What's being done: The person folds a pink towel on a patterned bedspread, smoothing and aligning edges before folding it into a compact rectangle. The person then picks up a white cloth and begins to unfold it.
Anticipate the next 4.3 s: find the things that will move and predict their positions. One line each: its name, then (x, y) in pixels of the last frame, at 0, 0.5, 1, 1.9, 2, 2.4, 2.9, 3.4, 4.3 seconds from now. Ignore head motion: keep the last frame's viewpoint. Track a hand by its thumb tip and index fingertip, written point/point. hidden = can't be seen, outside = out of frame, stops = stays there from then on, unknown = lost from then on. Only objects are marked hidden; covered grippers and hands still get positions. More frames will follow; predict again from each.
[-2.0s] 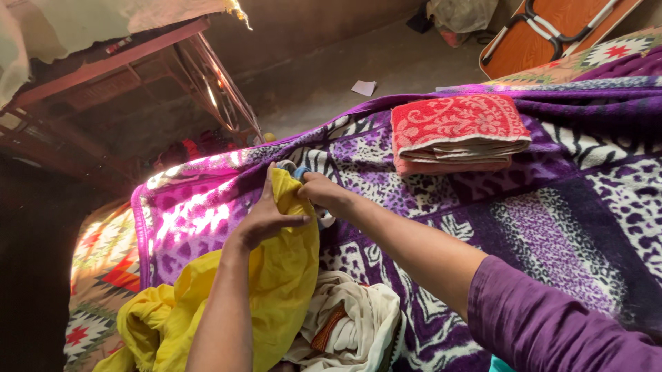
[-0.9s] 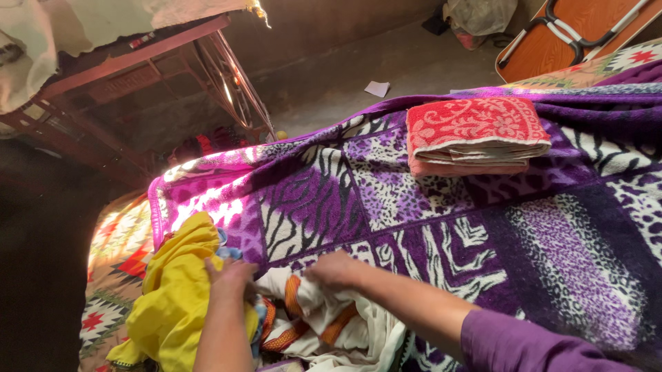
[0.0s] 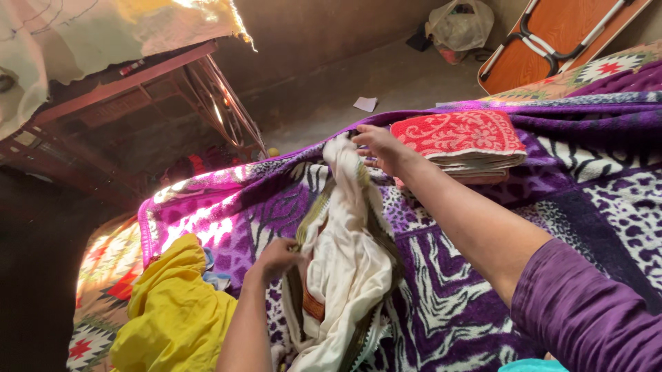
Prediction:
white cloth with orange and olive borders: (343, 258) (342, 255) (341, 251) (346, 251) (346, 251) (350, 254) (344, 245) (332, 234) (346, 197)
left hand: (305, 252)/(304, 247) (317, 236)/(308, 213) (264, 332)/(242, 281) (266, 244)/(268, 247) (254, 230)/(263, 234) (315, 188)/(318, 187) (253, 212)/(250, 209) (199, 174)/(221, 166) (128, 173)/(131, 171)
right hand: (354, 138)/(356, 128) (352, 186)/(351, 179) (365, 212)/(370, 191) (391, 209)/(388, 210) (396, 207)/(394, 208) (319, 198)/(312, 196) (346, 137)/(344, 136) (382, 133)/(375, 129) (410, 89)/(403, 88)

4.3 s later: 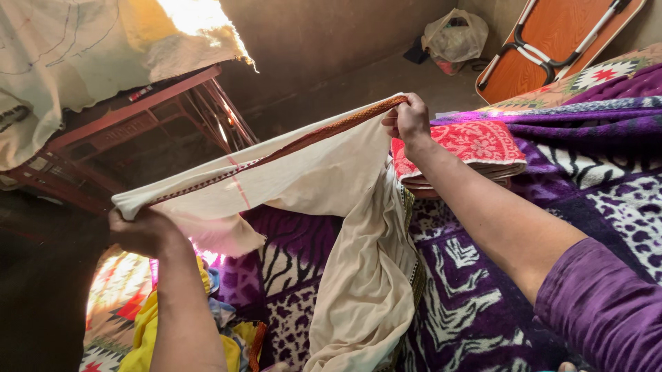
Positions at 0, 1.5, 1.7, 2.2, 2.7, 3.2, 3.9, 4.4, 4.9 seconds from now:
white cloth with orange and olive borders: (341, 212) (350, 242) (350, 242) (346, 245) (329, 239) (330, 239) (336, 241) (296, 207) (323, 219)
left hand: (130, 199)/(133, 196) (212, 156)/(207, 142) (272, 151)/(269, 147) (263, 126)/(268, 141) (197, 104)/(210, 110) (220, 150)/(220, 152) (293, 148)/(312, 143) (162, 142)/(185, 130) (261, 198)/(259, 168)
right hand: (401, 102)/(394, 101) (328, 153)/(324, 158) (309, 142)/(304, 148) (314, 180)/(316, 169) (307, 205)/(320, 158) (343, 156)/(328, 140) (316, 133)/(311, 120) (368, 137)/(365, 134) (367, 144)/(359, 138)

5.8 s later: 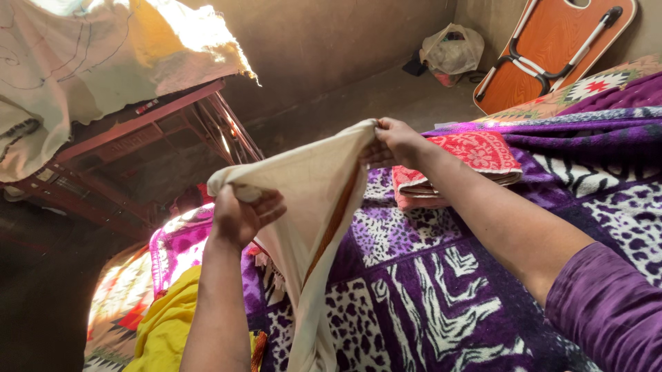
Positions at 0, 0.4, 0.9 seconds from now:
white cloth with orange and olive borders: (305, 212) (288, 163) (287, 157)
left hand: (234, 183)/(265, 185) (212, 143)/(208, 123) (164, 139)/(153, 124)
right hand: (375, 128)/(366, 131) (365, 68)/(362, 57) (383, 54)/(381, 51)

